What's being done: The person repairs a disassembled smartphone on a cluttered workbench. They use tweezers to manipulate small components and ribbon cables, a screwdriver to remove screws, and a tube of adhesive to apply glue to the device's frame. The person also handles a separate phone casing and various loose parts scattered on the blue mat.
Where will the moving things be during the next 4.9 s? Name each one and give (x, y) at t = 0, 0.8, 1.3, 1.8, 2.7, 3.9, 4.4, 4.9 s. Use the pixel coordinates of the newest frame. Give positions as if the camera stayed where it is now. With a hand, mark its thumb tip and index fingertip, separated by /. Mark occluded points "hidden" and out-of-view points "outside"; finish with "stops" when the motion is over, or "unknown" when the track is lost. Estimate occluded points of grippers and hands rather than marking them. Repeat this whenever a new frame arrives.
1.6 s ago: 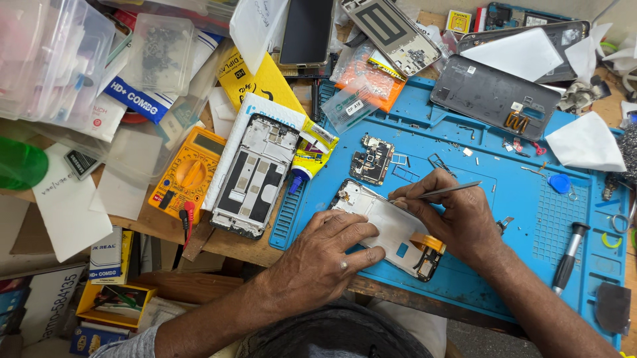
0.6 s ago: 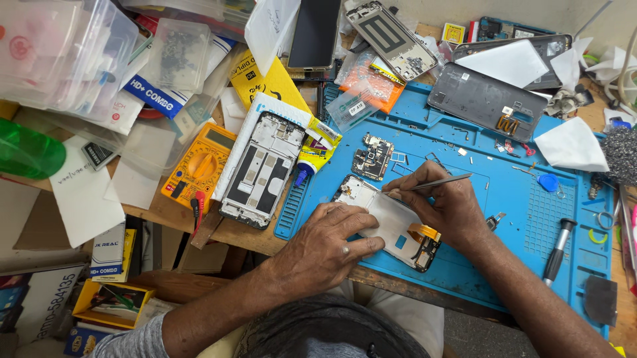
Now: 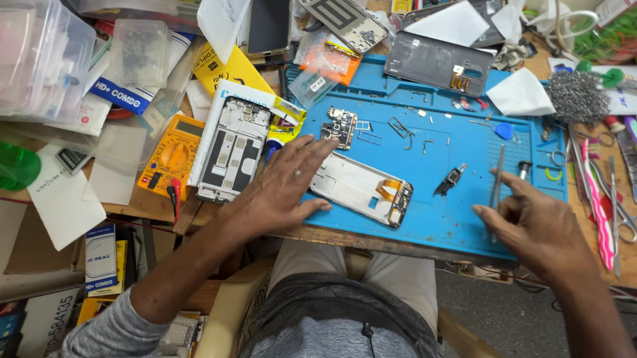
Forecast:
white phone frame with orange ribbon cable: (358, 189) (371, 186) (376, 184) (366, 187) (385, 192) (377, 188) stops
metal tweezers: (496, 191) (499, 165) stops
small black speaker module: (450, 180) (450, 180) (450, 180) (450, 180) (462, 185) (459, 155) (459, 148) (467, 152)
left hand: (326, 209)/(333, 139) (351, 211)/(361, 167) (349, 208)/(355, 166) (393, 237)/(400, 210) (395, 205)/(410, 163) (456, 142)/(449, 143) (461, 140)/(454, 144) (457, 142)/(457, 141)
right hand: (478, 216)/(500, 180) (404, 230)/(407, 209) (431, 223)/(426, 207) (431, 232)/(436, 213) (466, 190)/(453, 171) (481, 187)/(488, 174) (465, 167)/(470, 157) (491, 167)/(499, 153)

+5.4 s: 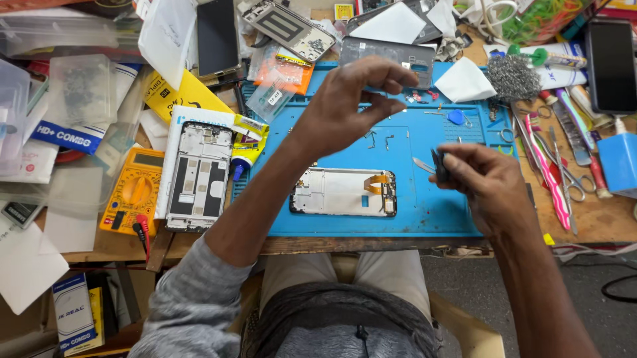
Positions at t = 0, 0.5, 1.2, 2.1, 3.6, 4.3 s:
white phone frame with orange ribbon cable: (343, 192) (340, 193) (342, 194) (339, 194) (358, 176) (376, 184)
small black speaker module: (440, 166) (394, 190) (380, 195) (379, 199) (404, 136) (395, 133)
left hand: (399, 115)/(413, 89) (355, 220)/(358, 157) (352, 218)/(355, 160) (352, 219)/(355, 161) (392, 119)/(400, 116) (396, 135)/(392, 138)
right hand: (447, 163)/(442, 151) (400, 193)/(396, 172) (387, 191)/(385, 176) (378, 197)/(379, 182) (415, 147)/(404, 137) (409, 135)/(401, 131)

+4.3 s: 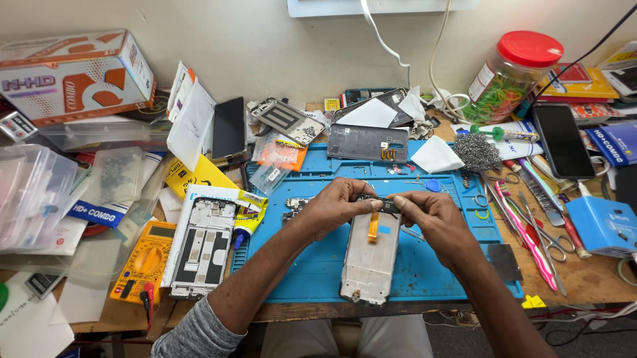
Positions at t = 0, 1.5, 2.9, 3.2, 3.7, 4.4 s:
white phone frame with orange ribbon cable: (371, 251) (370, 253) (332, 256) (328, 256) (323, 255) (324, 253)
small black speaker module: (380, 204) (389, 209) (373, 246) (369, 246) (367, 250) (368, 254)
left hand: (380, 206)/(378, 208) (380, 210)/(381, 212) (363, 311)/(366, 260) (369, 312)/(365, 261) (370, 309)/(361, 260) (345, 285)/(363, 260)
right hand: (393, 205)/(386, 202) (399, 215)/(395, 211) (371, 258)/(383, 241) (375, 255)/(381, 242) (481, 228)/(481, 218) (455, 240)/(462, 215)

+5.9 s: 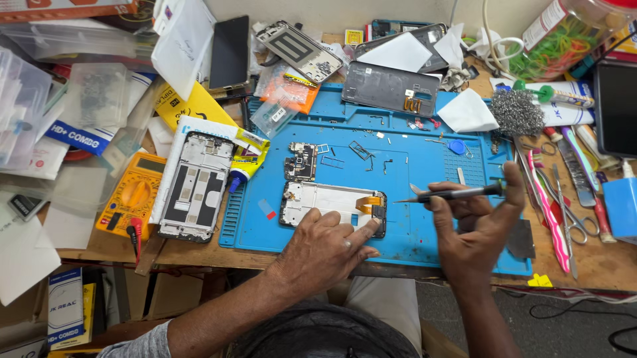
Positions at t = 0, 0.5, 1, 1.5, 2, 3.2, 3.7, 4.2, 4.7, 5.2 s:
black and silver precision screwdriver: (453, 194) (427, 191) (427, 182) (427, 183) (409, 190) (385, 185) (379, 182) (380, 182) (385, 173) (386, 177)
left hand: (375, 256)/(373, 221) (371, 258)/(372, 225) (371, 258)/(371, 225) (372, 258)/(372, 225) (372, 258)/(371, 226) (371, 260)/(375, 225) (368, 257)/(372, 224) (357, 248)/(370, 222) (352, 250)/(372, 223) (353, 258)/(374, 232)
right hand: (438, 201)/(501, 168) (413, 199)/(461, 166) (418, 186)/(463, 154) (416, 186)/(461, 154) (399, 197)/(433, 162) (376, 196)/(376, 153) (380, 184)/(376, 139) (376, 187)/(372, 143) (373, 187)/(371, 140) (380, 188)/(371, 142)

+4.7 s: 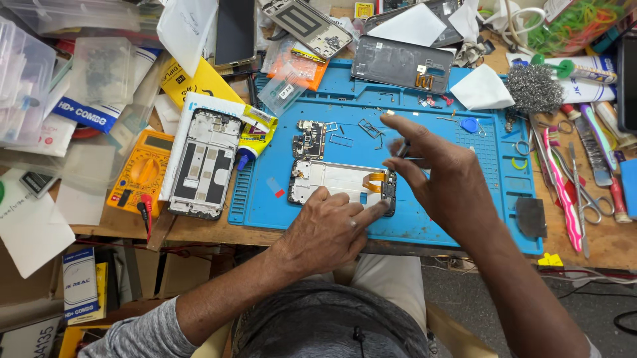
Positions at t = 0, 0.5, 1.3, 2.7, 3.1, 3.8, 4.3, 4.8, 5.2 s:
white phone frame with orange ribbon cable: (342, 187) (341, 188) (339, 185) (358, 188) (353, 197) (350, 183) (345, 189) (344, 186) (340, 182)
small black speaker module: (389, 192) (387, 193) (386, 191) (404, 190) (405, 194) (397, 185) (392, 197) (392, 193) (386, 190)
black and silver precision screwdriver: (401, 149) (401, 154) (506, 185) (430, 208) (438, 209) (558, 231) (540, 173) (528, 176) (461, 198)
left hand: (362, 232)/(383, 204) (364, 239)/(385, 214) (363, 229)/(370, 203) (364, 221)/(369, 161) (405, 180)/(402, 171) (392, 160)/(400, 158) (378, 240)/(386, 215) (374, 232)/(387, 207) (362, 227)/(379, 204)
right hand: (387, 167)/(386, 117) (393, 168)/(386, 119) (510, 172)/(554, 146) (402, 215)/(401, 203) (406, 214)/(402, 203) outside/(563, 214) (507, 171)/(581, 145) (500, 170)/(567, 148) (433, 194)/(488, 172)

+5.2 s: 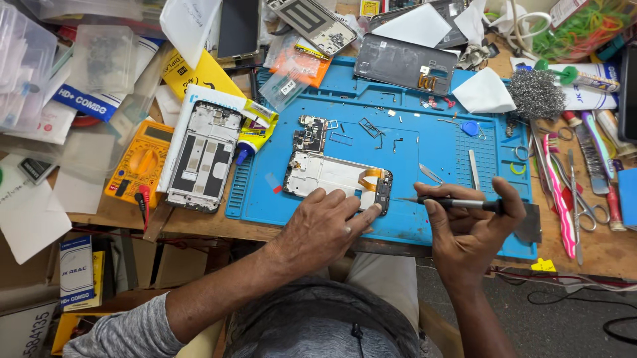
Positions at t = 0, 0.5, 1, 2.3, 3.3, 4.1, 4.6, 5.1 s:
black and silver precision screwdriver: (458, 204) (445, 203) (441, 208) (408, 186) (402, 186) (406, 182) (400, 187) (528, 164)
left hand: (358, 228)/(376, 206) (364, 235)/(374, 210) (367, 235)/(374, 210) (367, 238)/(375, 209) (372, 242)/(378, 209) (375, 243)/(380, 204) (372, 241)/(379, 204) (377, 246)/(379, 205)
right hand: (431, 198)/(487, 180) (423, 203)/(473, 181) (417, 207)/(467, 188) (404, 196)/(417, 153) (396, 187)/(411, 147) (393, 195)/(407, 152) (395, 194)/(404, 158) (513, 162)/(573, 134)

